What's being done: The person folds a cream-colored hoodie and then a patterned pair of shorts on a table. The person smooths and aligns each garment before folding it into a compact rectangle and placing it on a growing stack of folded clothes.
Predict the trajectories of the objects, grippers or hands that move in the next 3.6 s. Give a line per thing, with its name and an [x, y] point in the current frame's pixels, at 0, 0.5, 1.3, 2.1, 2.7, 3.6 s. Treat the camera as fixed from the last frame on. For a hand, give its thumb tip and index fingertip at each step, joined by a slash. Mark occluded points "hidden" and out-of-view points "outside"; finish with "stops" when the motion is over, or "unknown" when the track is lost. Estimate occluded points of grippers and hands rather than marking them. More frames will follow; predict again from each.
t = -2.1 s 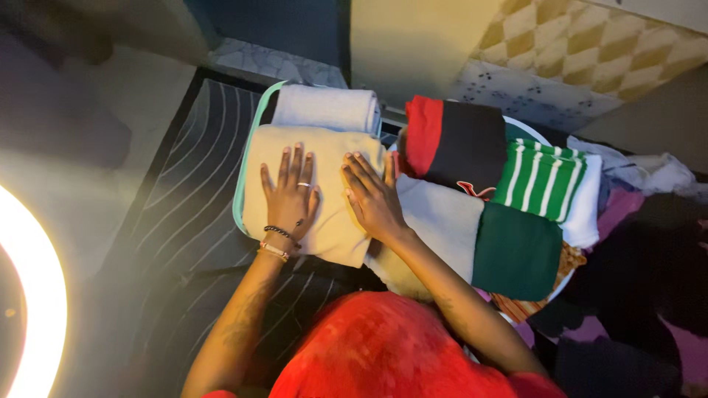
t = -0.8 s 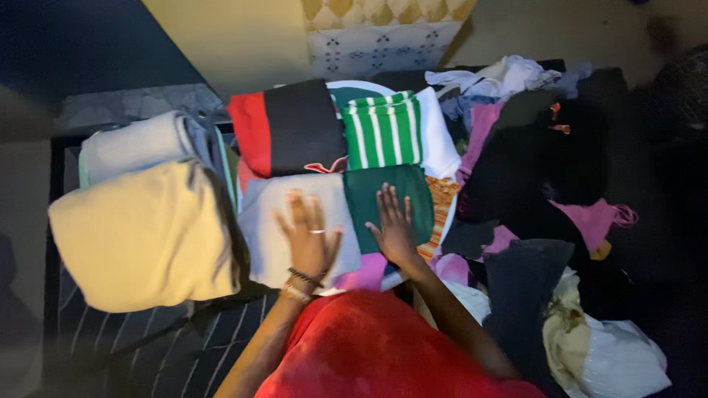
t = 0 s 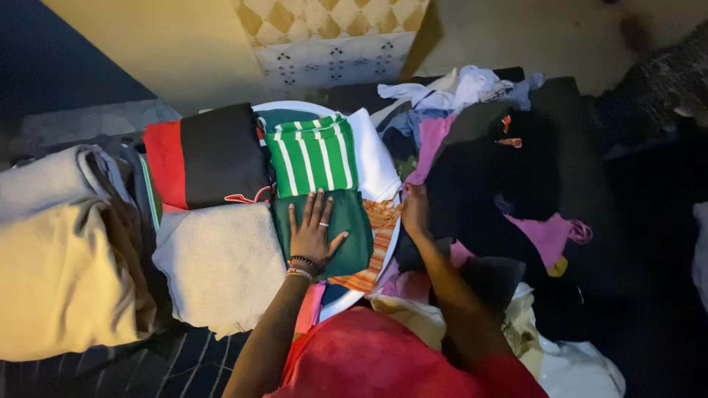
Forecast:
pink garment: [429, 144] [434, 153] [552, 181] [463, 213] stops
right hand: [408, 197]/[405, 183] [438, 185]/[443, 173] [615, 195]/[614, 170] [412, 201]/[405, 191] [418, 189]/[414, 181] [467, 108]/[473, 102]

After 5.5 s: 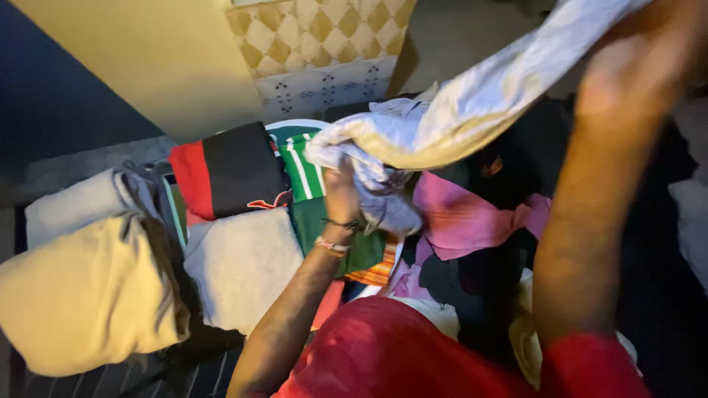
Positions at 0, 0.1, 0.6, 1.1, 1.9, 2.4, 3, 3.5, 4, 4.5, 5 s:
light blue patterned pants: [426, 138] [378, 150] [244, 170] [277, 209] [282, 184] [298, 196] [298, 220] [302, 232] [309, 213] [315, 201] [331, 207]
left hand: [345, 159]/[349, 149] [315, 155]/[320, 156] [166, 178]/[159, 161] [150, 231]/[159, 223] [243, 239]/[222, 231] [314, 242]/[276, 212] [307, 254]/[312, 228] [287, 269]/[311, 256] [281, 281]/[262, 225] [335, 259]/[316, 229] [329, 245]/[324, 232]
right hand: [621, 2]/outside [540, 60]/[535, 58] [359, 187]/[372, 164] [404, 114]/[411, 84] [330, 217]/[334, 193] [339, 206]/[322, 184] [314, 228]/[300, 200] [315, 239]/[291, 217] [337, 183]/[326, 175] [353, 173]/[343, 165] [379, 184]/[366, 178]

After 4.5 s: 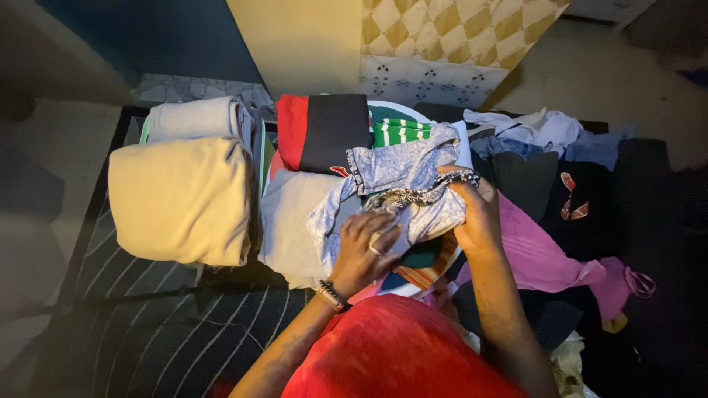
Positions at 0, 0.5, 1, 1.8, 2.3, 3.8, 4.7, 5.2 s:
light blue patterned pants: [398, 193] [410, 204] [415, 206] [398, 186] [395, 183] [511, 156] [352, 148] [349, 156]
left hand: [401, 256]/[399, 222] [398, 241]/[399, 226] [410, 229]/[395, 194] [386, 194]/[385, 194] [405, 214]/[412, 197] [336, 203]/[338, 188] unknown
right hand: [454, 182]/[448, 171] [480, 203]/[467, 193] [510, 220]/[493, 206] [444, 197]/[439, 193] [428, 201]/[422, 193] outside [645, 157]/[667, 103] [488, 165]/[500, 152]

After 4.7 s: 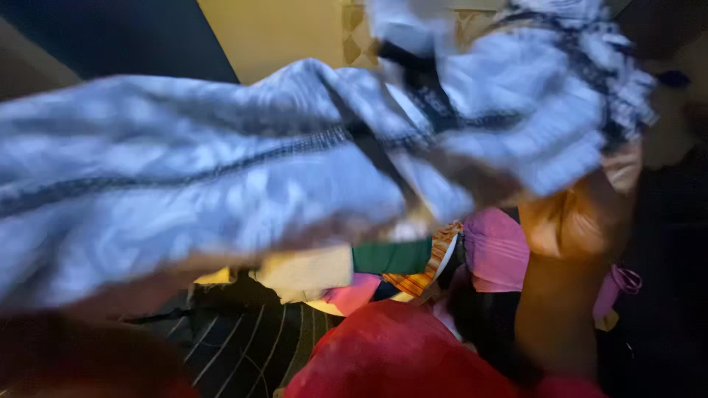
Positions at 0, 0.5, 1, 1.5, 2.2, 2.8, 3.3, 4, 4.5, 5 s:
light blue patterned pants: [321, 160] [329, 170] [329, 197] [323, 197] [320, 197] [319, 198] [318, 198] [312, 193] [317, 192] [324, 194]
right hand: [574, 153]/[588, 106] [462, 172]/[473, 160] [400, 218]/[404, 198] [380, 227]/[381, 202] [383, 194]/[381, 187] [381, 193]/[383, 184] [383, 191]/[387, 187] [384, 209]/[381, 197] [394, 211]/[389, 201] [406, 219]/[402, 212]

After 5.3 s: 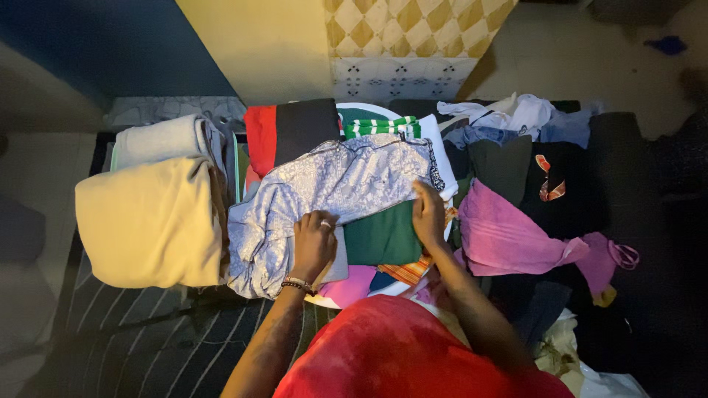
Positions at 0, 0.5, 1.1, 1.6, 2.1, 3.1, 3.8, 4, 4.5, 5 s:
light blue patterned pants: [326, 188] [346, 186] [351, 182] [350, 176] [354, 179] [332, 191] stops
left hand: [332, 228]/[337, 219] [345, 149]/[325, 145] [347, 152]/[332, 153] [333, 128]/[332, 130] [330, 137]/[334, 127] [386, 218]/[394, 196] [397, 220]/[396, 192] [394, 206]/[387, 179] [397, 211]/[380, 176] [400, 212]/[381, 176]
right hand: [419, 195]/[417, 184] [424, 146]/[431, 141] [454, 143]/[457, 143] [445, 169]/[472, 142] [434, 192]/[463, 153] [446, 193]/[462, 175] [449, 196]/[463, 178] [426, 195]/[432, 173] [429, 203]/[449, 185] [446, 204]/[458, 191]

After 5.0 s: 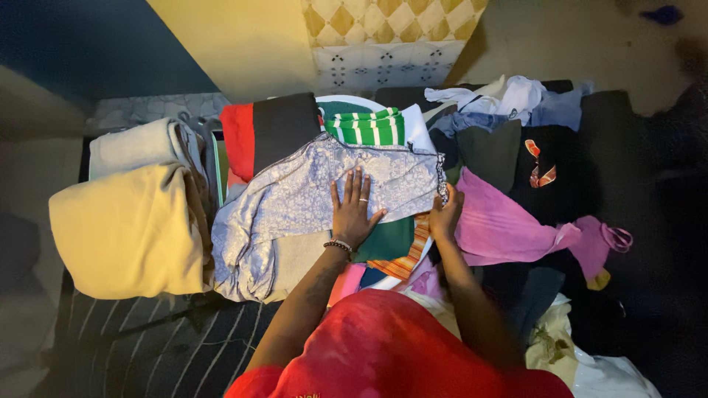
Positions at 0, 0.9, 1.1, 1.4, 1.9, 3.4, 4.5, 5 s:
light blue patterned pants: [313, 190] [321, 195] [318, 195] [326, 202] [346, 194] [275, 192] [264, 207] [330, 182]
left hand: [387, 210]/[365, 174] [260, 191]/[248, 189] [276, 187]/[269, 183] [313, 204]/[314, 196] [273, 241]/[265, 224] [265, 229]/[260, 223] [156, 216]/[161, 203] [311, 230]/[303, 207]
right hand: [435, 197]/[446, 183] [361, 215]/[367, 184] [343, 213]/[339, 187] [331, 202]/[315, 182] [391, 156]/[375, 144] [313, 231]/[303, 223] [375, 218]/[372, 212] [338, 212]/[333, 192]

